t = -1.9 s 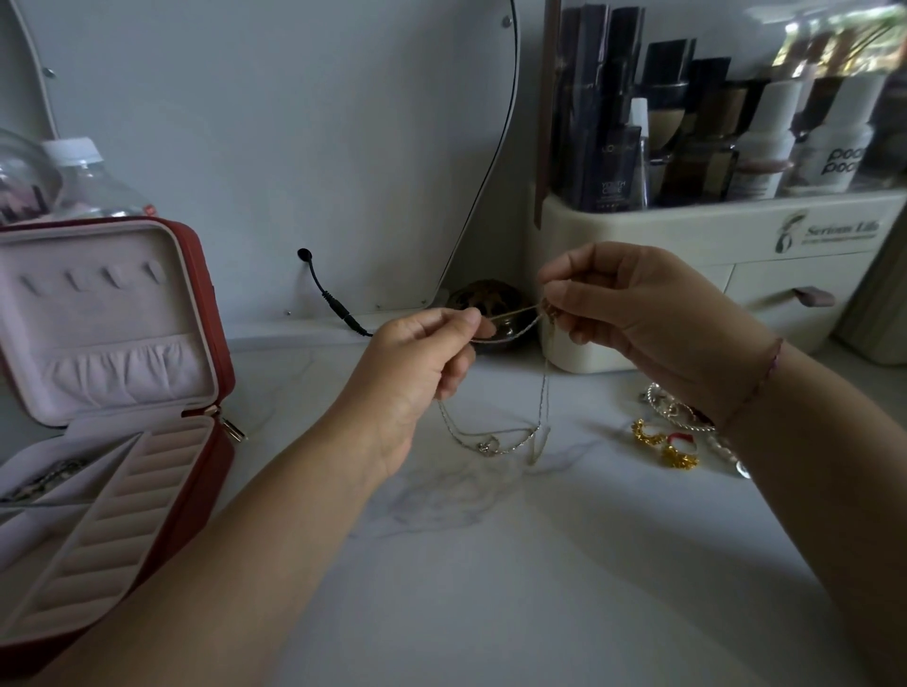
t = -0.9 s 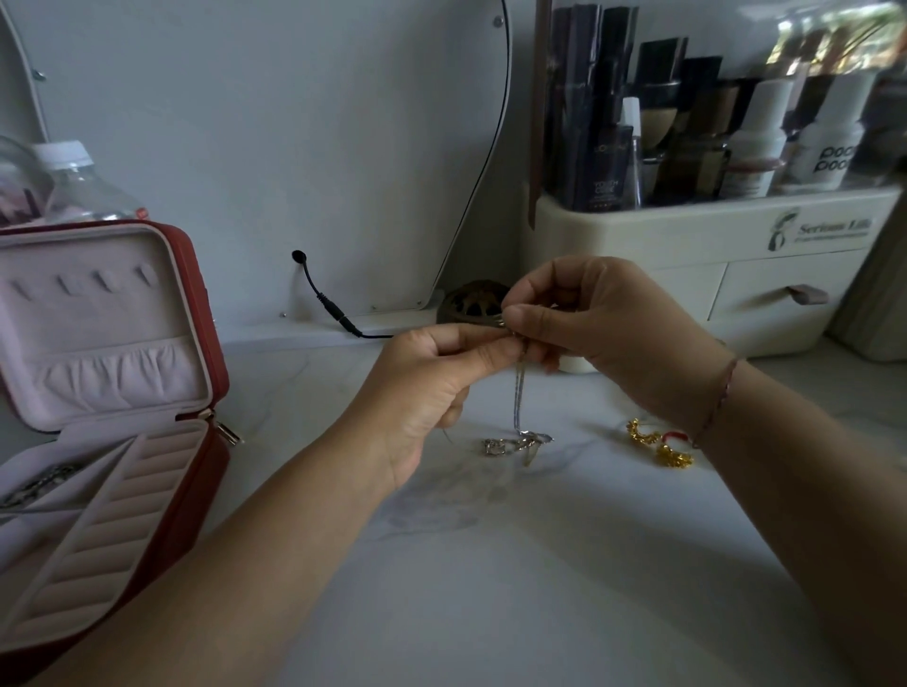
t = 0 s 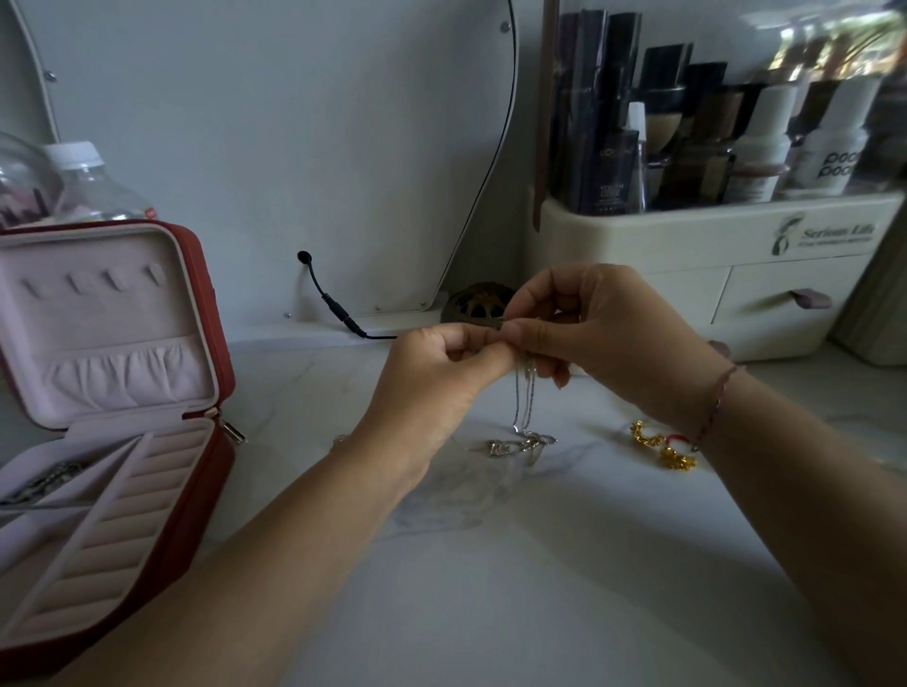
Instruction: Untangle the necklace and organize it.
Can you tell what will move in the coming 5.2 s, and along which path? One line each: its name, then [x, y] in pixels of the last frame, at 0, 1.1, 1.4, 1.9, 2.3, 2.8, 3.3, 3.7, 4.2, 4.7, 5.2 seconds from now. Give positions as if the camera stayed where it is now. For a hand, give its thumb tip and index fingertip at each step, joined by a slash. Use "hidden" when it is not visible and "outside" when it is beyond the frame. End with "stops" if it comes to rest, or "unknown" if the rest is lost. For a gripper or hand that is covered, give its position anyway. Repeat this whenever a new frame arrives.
gold necklace with bead pendant: [527, 382] [553, 274] [569, 267] [576, 241] [524, 377] [521, 409] [506, 406] [508, 402] [563, 308] [640, 282] [545, 447]
silver necklace with round pink pendant: [520, 441] [480, 407] [476, 328] [482, 301] [479, 433] [501, 438] [491, 436] [477, 411] [488, 353] [457, 360] [469, 410]
left hand: [520, 340]/[521, 346] [461, 349]/[463, 354] [438, 342]/[445, 345] [408, 296]/[404, 292] [384, 253]/[408, 265] [473, 311]/[488, 313] [505, 341]/[523, 354] [457, 312]/[481, 321] [408, 301]/[431, 304] [409, 293]/[422, 304] [457, 327]/[457, 365]
right hand: [498, 329]/[504, 323] [612, 210]/[608, 213] [697, 146]/[698, 140] [669, 164]/[655, 151] [551, 312]/[543, 320] [517, 331]/[506, 338] [523, 331]/[515, 322] [570, 268]/[547, 253] outside outside [587, 398]/[569, 394]

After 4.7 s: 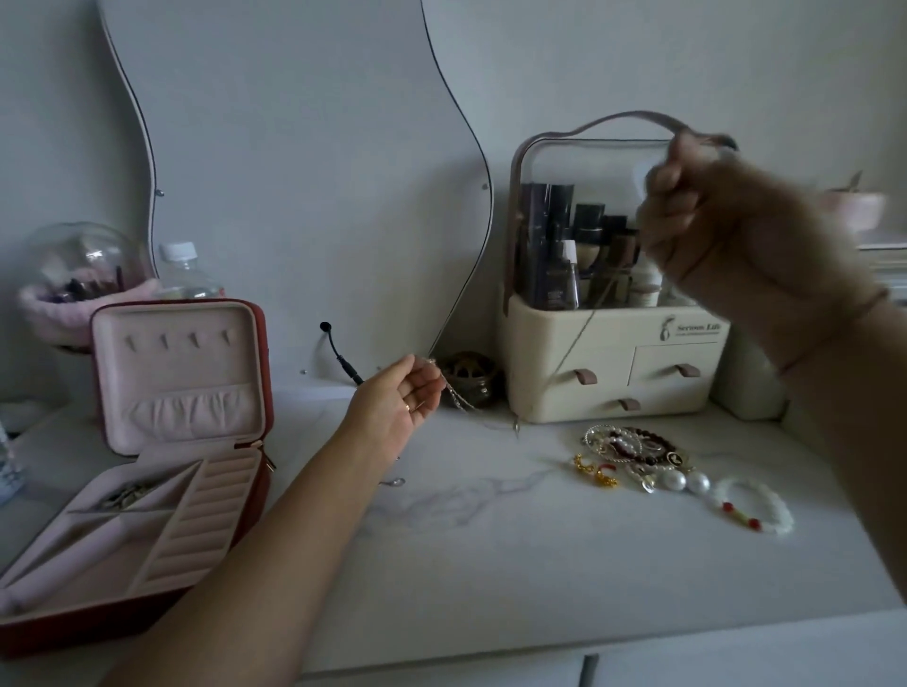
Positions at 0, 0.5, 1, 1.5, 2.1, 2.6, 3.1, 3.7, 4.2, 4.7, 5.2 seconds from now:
gold necklace with bead pendant: [570, 354] [502, 469] [511, 464] [518, 462] [528, 469] [525, 448] [522, 454] [529, 422] [620, 422] [617, 387] [596, 489]
silver necklace with round pink pendant: [461, 398] [457, 443] [473, 452] [472, 454] [483, 459] [449, 447] [453, 444] [464, 453] stops
left hand: [416, 356]/[427, 365] [450, 382]/[449, 410] [468, 424]/[473, 395] [460, 423]/[462, 430] [499, 466]/[490, 457] [467, 397]/[479, 408] [460, 379]/[465, 387] [506, 406]/[515, 405] [580, 305]/[585, 306] [521, 256]/[527, 264] [515, 401]/[514, 408]
right hand: [679, 180]/[693, 180] [543, 433]/[530, 429] [480, 447]/[486, 445] [501, 456]/[499, 459] [484, 454]/[491, 453] [495, 403]/[487, 413] [500, 405]/[489, 415] [517, 352]/[497, 349] [547, 425]/[531, 407] [567, 506]/[560, 517] [615, 581]/[625, 583]

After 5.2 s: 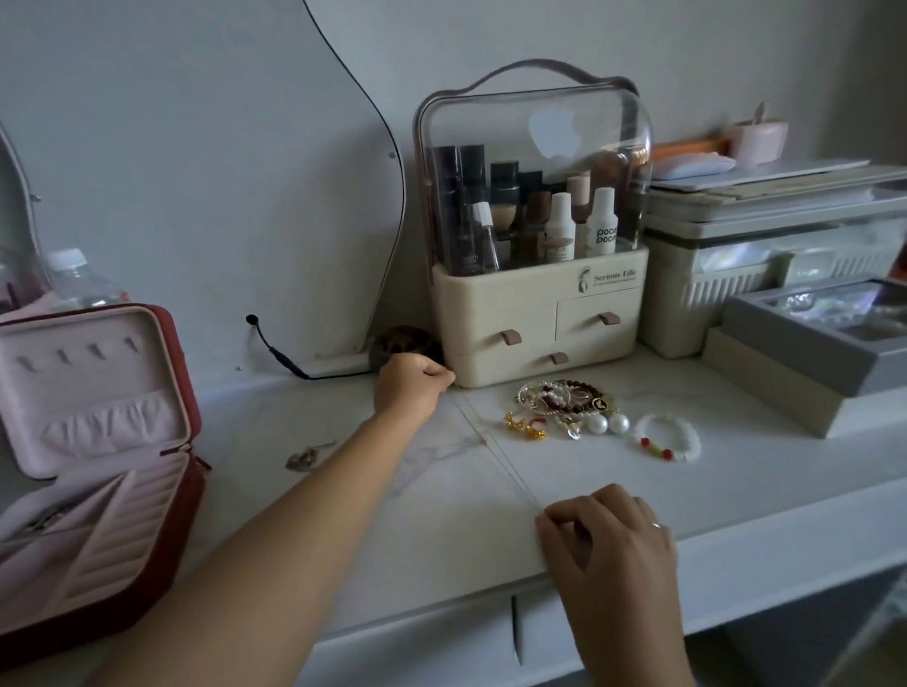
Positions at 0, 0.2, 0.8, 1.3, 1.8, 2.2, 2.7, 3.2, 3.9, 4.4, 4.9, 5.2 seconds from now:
gold necklace with bead pendant: [489, 446] [492, 451] [479, 464] stops
silver necklace with round pink pendant: [393, 428] [393, 428] [393, 428] [368, 438] [395, 455] [450, 472] [455, 475] [475, 468] [475, 461] [489, 481] stops
thin silver necklace with charm: [308, 458] [308, 458] [308, 458] [308, 458] [308, 458] [308, 458] [308, 458] [308, 458] [308, 458] [308, 458] [298, 459] [310, 368]
left hand: [451, 370]/[451, 377] [450, 378]/[446, 381] [428, 358]/[424, 366] [356, 399]/[360, 407] [395, 402]/[413, 424] [422, 414]/[426, 399] [420, 424]/[426, 408] [437, 408]/[438, 385] [442, 405]/[436, 376] [326, 431]/[320, 415] [312, 452]/[313, 456] [335, 350]/[343, 353]
right hand: [540, 526]/[546, 527] [540, 533]/[548, 525] [535, 523]/[550, 500] [370, 439]/[359, 406] [414, 563]/[401, 549] [463, 576]/[455, 532] [471, 595]/[476, 529] [489, 607]/[502, 527] [483, 613]/[498, 520] [410, 547]/[416, 472] [387, 398]/[376, 388] [371, 363]/[356, 353]

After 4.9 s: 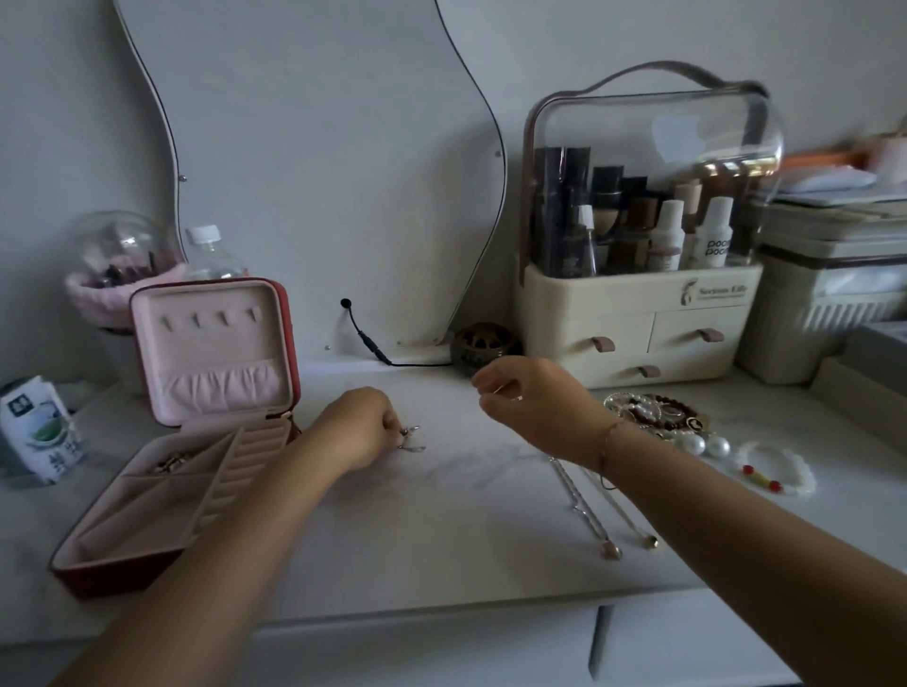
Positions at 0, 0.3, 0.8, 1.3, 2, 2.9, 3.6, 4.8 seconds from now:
thin silver necklace with charm: [407, 438] [449, 344] [483, 358] [515, 335] [502, 350] [510, 352] [502, 340] [463, 376]
left hand: [397, 434]/[396, 439] [433, 339]/[442, 342] [468, 330]/[473, 339] [490, 344]/[500, 363] [475, 352]/[482, 350] [464, 363]/[457, 353] [427, 323]/[435, 338] [388, 306]/[404, 288]
right hand: [482, 391]/[469, 380] [468, 355]/[453, 344] [462, 361]/[464, 370] [487, 330]/[476, 345] [486, 333]/[476, 341] [484, 333]/[475, 348] [501, 323]/[491, 329] [482, 370]/[474, 376]

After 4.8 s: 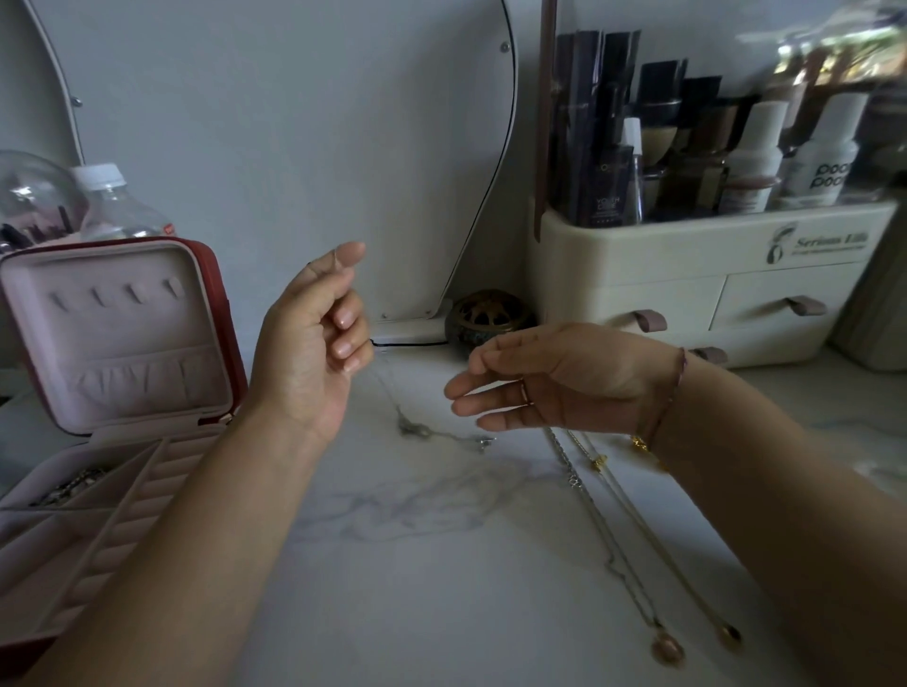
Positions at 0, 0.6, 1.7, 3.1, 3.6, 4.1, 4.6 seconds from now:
thin silver necklace with charm: [408, 422] [412, 415] [452, 393] [466, 406] [461, 395] [467, 401] [476, 406]
left hand: [347, 272]/[367, 247] [379, 244]/[429, 245] [386, 339]/[398, 337] [472, 355]/[483, 357] [456, 326]/[461, 346] [472, 338]/[485, 346] [477, 346]/[482, 351]
right hand: [478, 361]/[467, 371] [448, 406]/[427, 402] [491, 352]/[469, 352] [488, 327]/[481, 321] [492, 331]/[480, 318] [490, 324]/[482, 305] [480, 335]/[473, 314]

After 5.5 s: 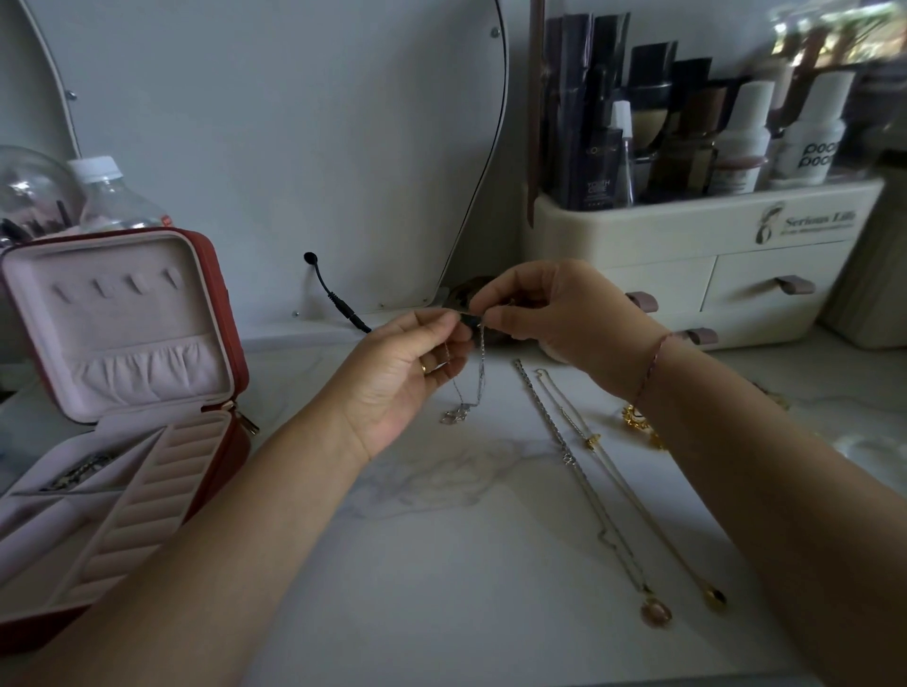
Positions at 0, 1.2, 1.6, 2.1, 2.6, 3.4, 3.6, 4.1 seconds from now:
thin silver necklace with charm: [472, 382] [462, 387] [462, 384] [461, 381] [444, 344] [445, 330] [456, 313] [466, 307]
left hand: [458, 321]/[461, 318] [467, 333]/[455, 349] [484, 334]/[473, 342] [466, 326]/[470, 334] [443, 314]/[447, 324] [413, 311]/[418, 314] [392, 291]/[399, 304] [440, 322]/[422, 337]
right hand: [487, 314]/[475, 312] [474, 321]/[461, 315] [478, 316]/[468, 316] [483, 313]/[476, 307] [498, 296]/[489, 290] [511, 286]/[501, 282] [521, 287]/[506, 285] [523, 241]/[518, 235]

